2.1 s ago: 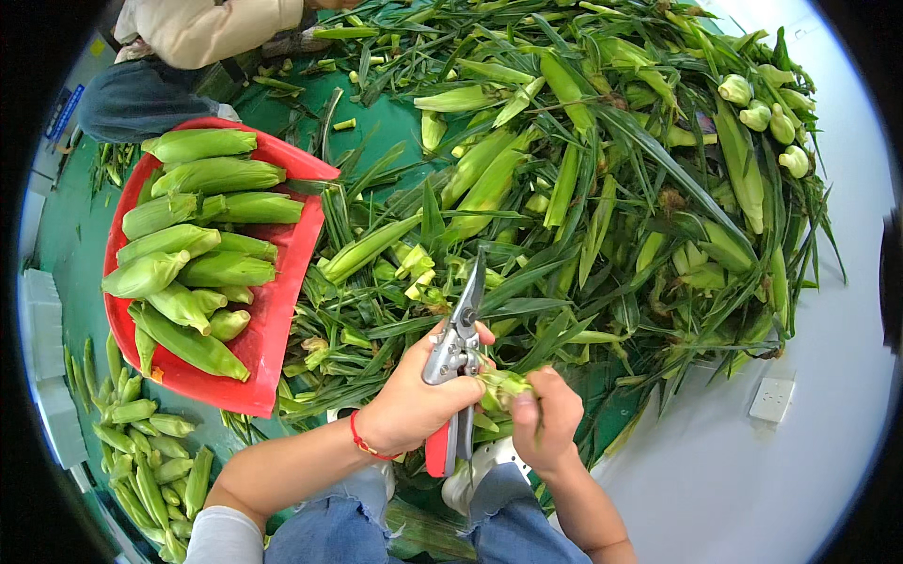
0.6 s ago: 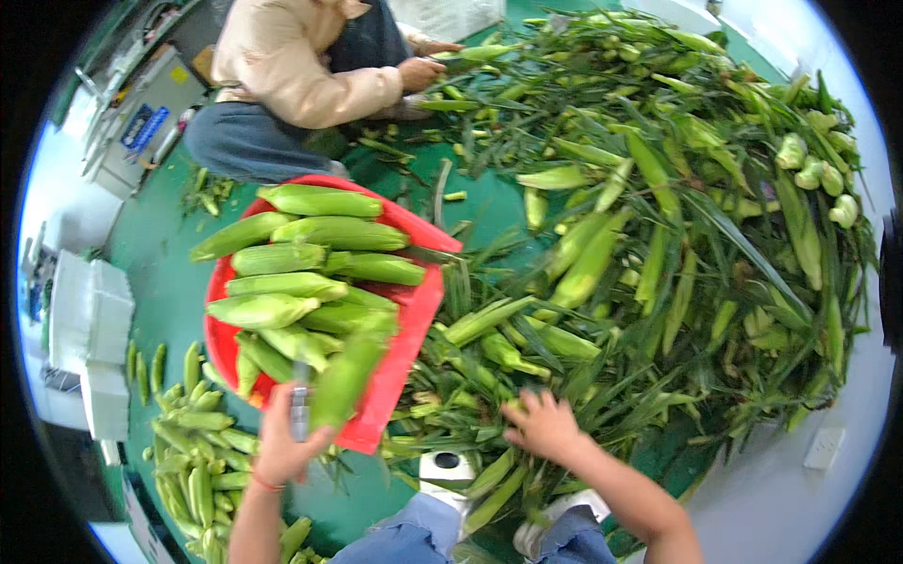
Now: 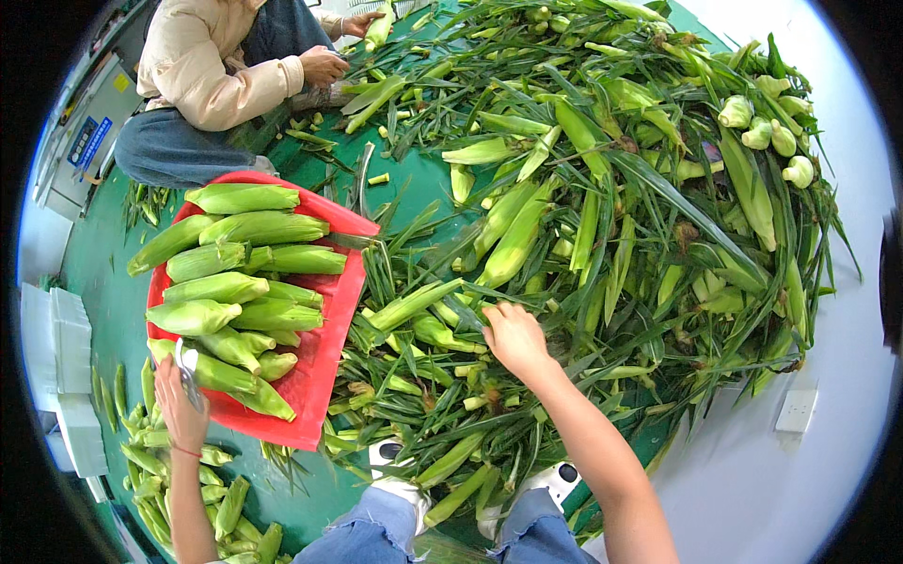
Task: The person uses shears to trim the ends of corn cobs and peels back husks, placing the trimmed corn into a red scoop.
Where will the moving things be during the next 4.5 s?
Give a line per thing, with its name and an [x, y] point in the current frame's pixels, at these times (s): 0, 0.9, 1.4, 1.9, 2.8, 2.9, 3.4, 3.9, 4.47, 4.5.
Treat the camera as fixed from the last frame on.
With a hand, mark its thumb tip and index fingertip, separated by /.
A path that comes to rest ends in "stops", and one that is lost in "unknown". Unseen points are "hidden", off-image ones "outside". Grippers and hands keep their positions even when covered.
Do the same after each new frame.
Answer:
red-handled pruning shears: [188, 369] [490, 424] [466, 423] [508, 469] [499, 417] [484, 422] [471, 446] [460, 420] [475, 477] [470, 483]
green corn cob: [206, 369] [206, 393] stops
green corn cob: hidden [595, 388] [620, 396] [658, 388] [551, 414] [547, 418] [573, 418] [590, 393] [577, 418] [579, 416]
left hand: [190, 396]/[174, 364] [501, 467]/[499, 415] [488, 448]/[478, 416] [524, 480]/[527, 442] [496, 448]/[501, 400] [480, 455]/[496, 403] [485, 473]/[489, 420] [486, 440]/[480, 384] [456, 492]/[471, 461] [459, 494]/[472, 461]
right hand: [487, 332]/[490, 313] [619, 402]/[616, 396] [606, 400]/[599, 384] [644, 385]/[653, 374] [548, 474]/[573, 403] [557, 473]/[574, 405] [601, 435]/[560, 413] [585, 413]/[610, 388] [601, 421]/[598, 406] [595, 421]/[594, 404]

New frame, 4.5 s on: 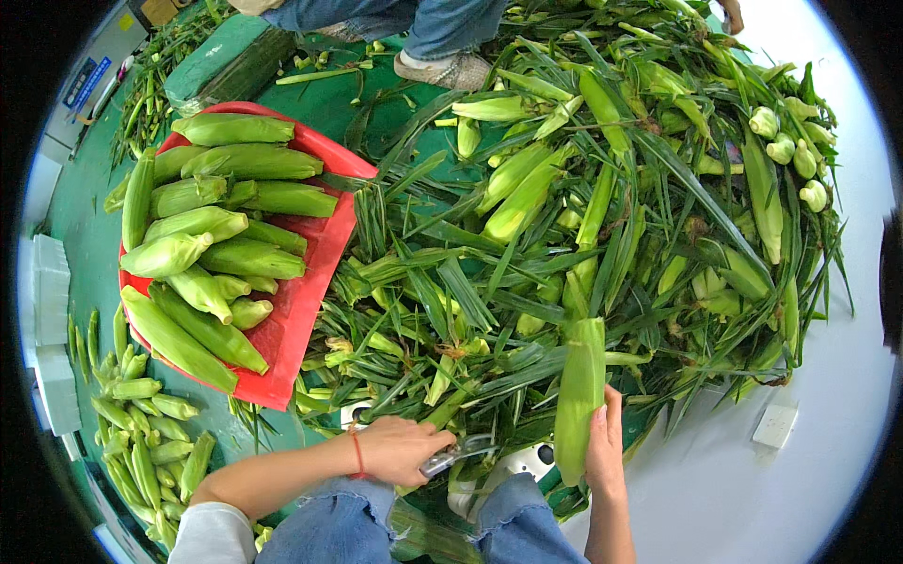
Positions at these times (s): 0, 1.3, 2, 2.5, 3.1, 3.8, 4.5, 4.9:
red-handled pruning shears: [449, 457] [352, 363] [481, 369] [486, 422] [498, 400] [473, 403] [439, 385] [433, 337]
green corn cob: [580, 399] [167, 214] stops
green corn cob: hidden hidden [602, 360] [618, 386] [603, 384] [570, 371] [559, 402] [553, 418]
left hand: [436, 468]/[452, 433] [383, 392]/[370, 352] [497, 421]/[520, 350] [504, 445]/[511, 406] [495, 429]/[502, 375] [474, 439]/[477, 374] [455, 419]/[463, 372] [462, 351]/[461, 329]
right hand: [588, 405]/[586, 387] [479, 352]/[504, 348] [566, 424]/[570, 344] [639, 384]/[644, 363] [594, 384]/[598, 366] [561, 396]/[577, 358] [558, 422]/[567, 376] [579, 401]/[544, 383]

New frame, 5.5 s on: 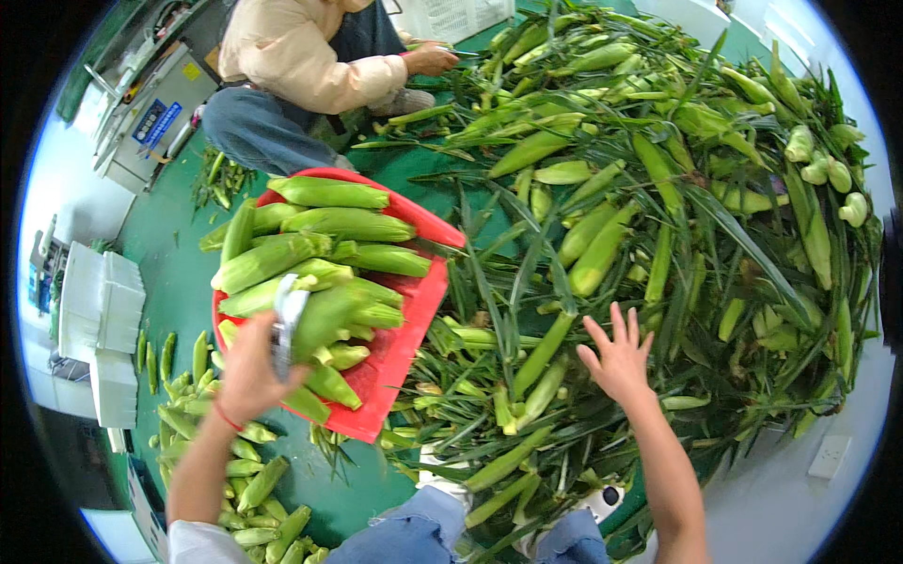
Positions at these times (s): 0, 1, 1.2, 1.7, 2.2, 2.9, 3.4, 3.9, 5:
red-handled pruning shears: [285, 321] [488, 372] [531, 416] [563, 435] [544, 432] [556, 454] [561, 446] [519, 400] [503, 402]
green corn cob: [322, 319] [254, 334] stops
green corn cob: hidden [599, 370] [593, 401] [637, 402] [616, 413] [668, 406] [617, 410] [602, 418] [597, 436]
left hand: [304, 376]/[284, 326] [512, 391]/[508, 366] [555, 427]/[559, 404] [576, 479]/[579, 419] [553, 460]/[563, 419] [566, 473]/[578, 452] [569, 475]/[575, 407] [523, 425]/[535, 372] [527, 403]/[518, 381]
right hand: [574, 358]/[585, 330] [614, 396]/[631, 365] [606, 414]/[604, 409] [622, 411]/[623, 391] [644, 417]/[634, 393] [669, 408]/[681, 389] [626, 417]/[616, 398] [590, 448]/[615, 413] [598, 429]/[601, 413]

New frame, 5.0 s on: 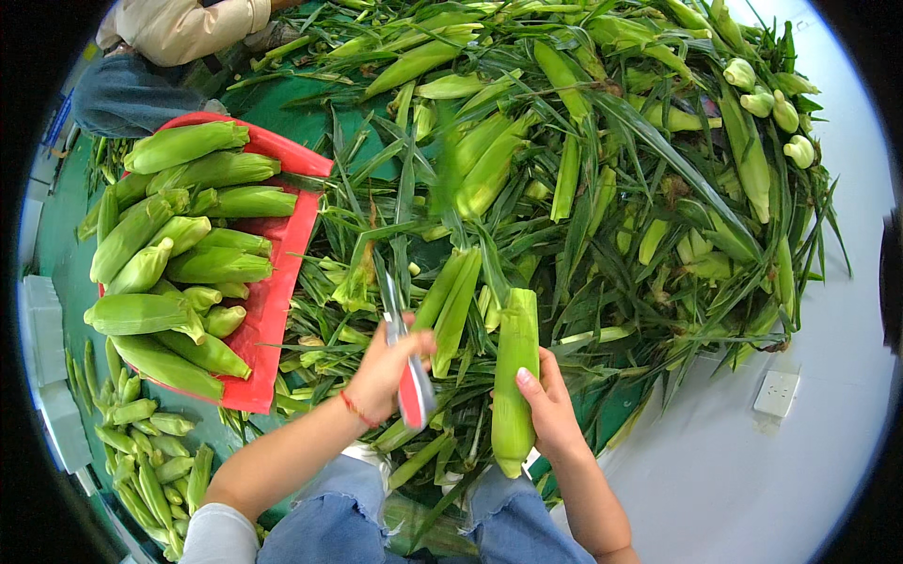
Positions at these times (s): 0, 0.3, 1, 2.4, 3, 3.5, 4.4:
red-handled pruning shears: [402, 345] [473, 391] [420, 330] [429, 350] [360, 378] [243, 214] [393, 309]
green corn cob: [515, 378] [505, 372] [485, 377] [500, 368] [507, 395] [284, 174] [291, 205]
green corn cob: [507, 290] [507, 290] [507, 290] [507, 290] [507, 290] [507, 290] [526, 324]
left hand: [429, 345]/[417, 319] [485, 413]/[474, 344] [448, 354]/[449, 310] [469, 384]/[462, 325] [386, 420]/[367, 366] [273, 254]/[248, 213] [417, 344]/[396, 281]
right hand: [514, 372]/[517, 350] [498, 382]/[520, 347] [486, 402]/[509, 353] [518, 376]/[499, 330] [599, 329]/[552, 329] [515, 298]/[514, 284] [499, 363]/[515, 322]

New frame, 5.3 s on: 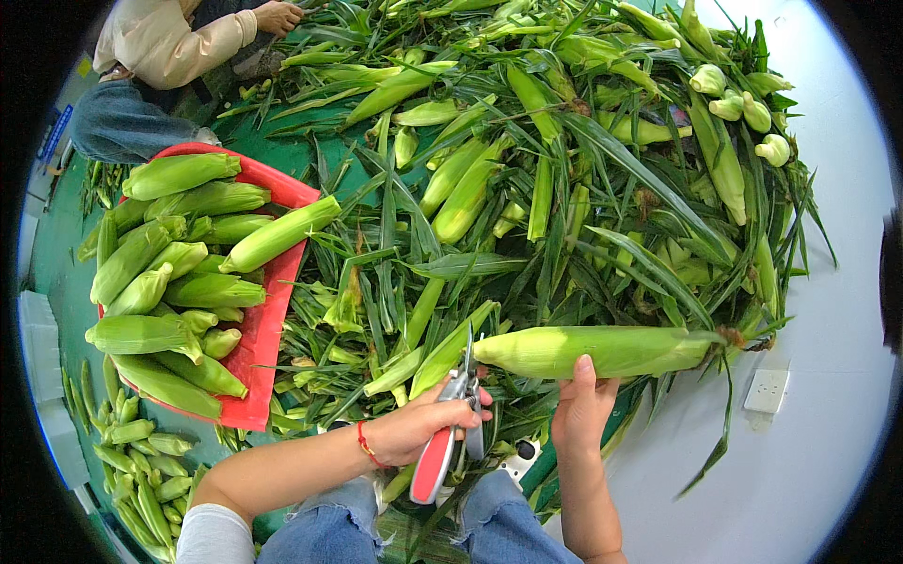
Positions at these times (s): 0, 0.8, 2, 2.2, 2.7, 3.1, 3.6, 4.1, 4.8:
red-handled pruning shears: [457, 402] [464, 394] [420, 377] [386, 369] [446, 438] [451, 419] [457, 399] [418, 352] [420, 348]
green corn cob: [593, 351] [569, 356] [510, 384] [515, 380] [581, 364] [574, 366] [508, 378] [513, 396] [478, 396]
left hand: [473, 419]/[482, 378] [467, 416]/[469, 361] [432, 413]/[446, 364] [409, 398]/[409, 346] [461, 441]/[476, 426] [464, 429]/[481, 405] [454, 429]/[468, 357] [415, 376]/[416, 355] [444, 374]/[450, 345]
right hand: [583, 359]/[601, 339] [546, 363]/[563, 343] [545, 392]/[523, 347] [547, 373]/[537, 341] [583, 364]/[600, 349] [551, 369]/[581, 348] [502, 413]/[530, 363] [508, 427]/[522, 370] [465, 421]/[490, 374]

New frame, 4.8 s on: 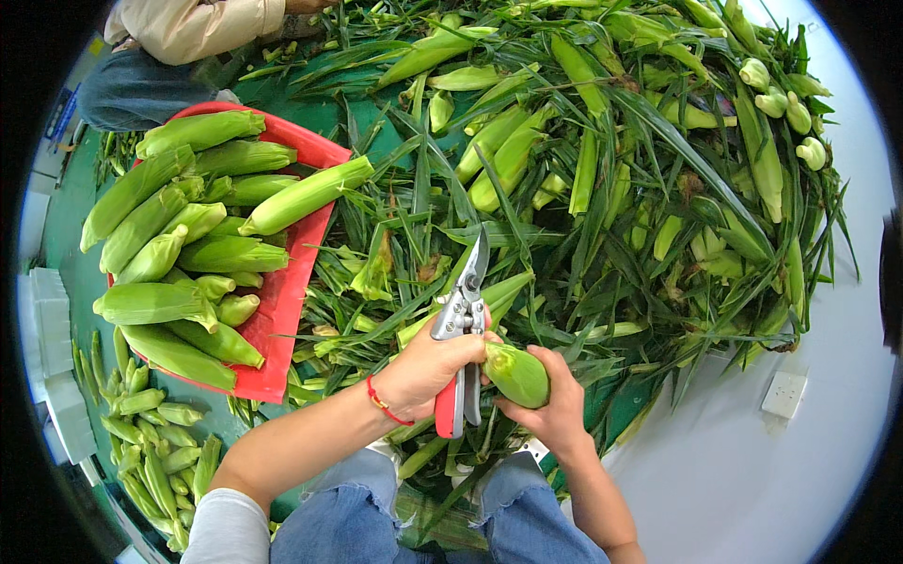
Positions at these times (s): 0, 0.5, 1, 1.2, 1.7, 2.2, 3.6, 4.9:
red-handled pruning shears: [460, 321] [461, 322] [382, 344] [274, 299] [282, 303] [377, 341] [482, 363] [499, 376]
green corn cob: [516, 375] [547, 368] [413, 344] [297, 280] [280, 284] [270, 307] stops
green corn cob: [505, 165] [505, 165] [505, 165] [505, 165] [505, 165] [506, 160] [615, 358] [553, 378]
left hand: [484, 350]/[491, 320] [495, 360]/[501, 322] [418, 396]/[383, 334] [303, 339]/[267, 297] [276, 326]/[262, 295] [393, 373]/[371, 325] [494, 397]/[495, 361] [502, 407]/[502, 358]
right hand: [498, 400]/[528, 352] [489, 424]/[489, 357] [447, 393]/[457, 334] [389, 311]/[387, 266] [445, 380]/[449, 354] [499, 190]/[488, 171] [620, 349]/[619, 323] [536, 423]/[561, 367]

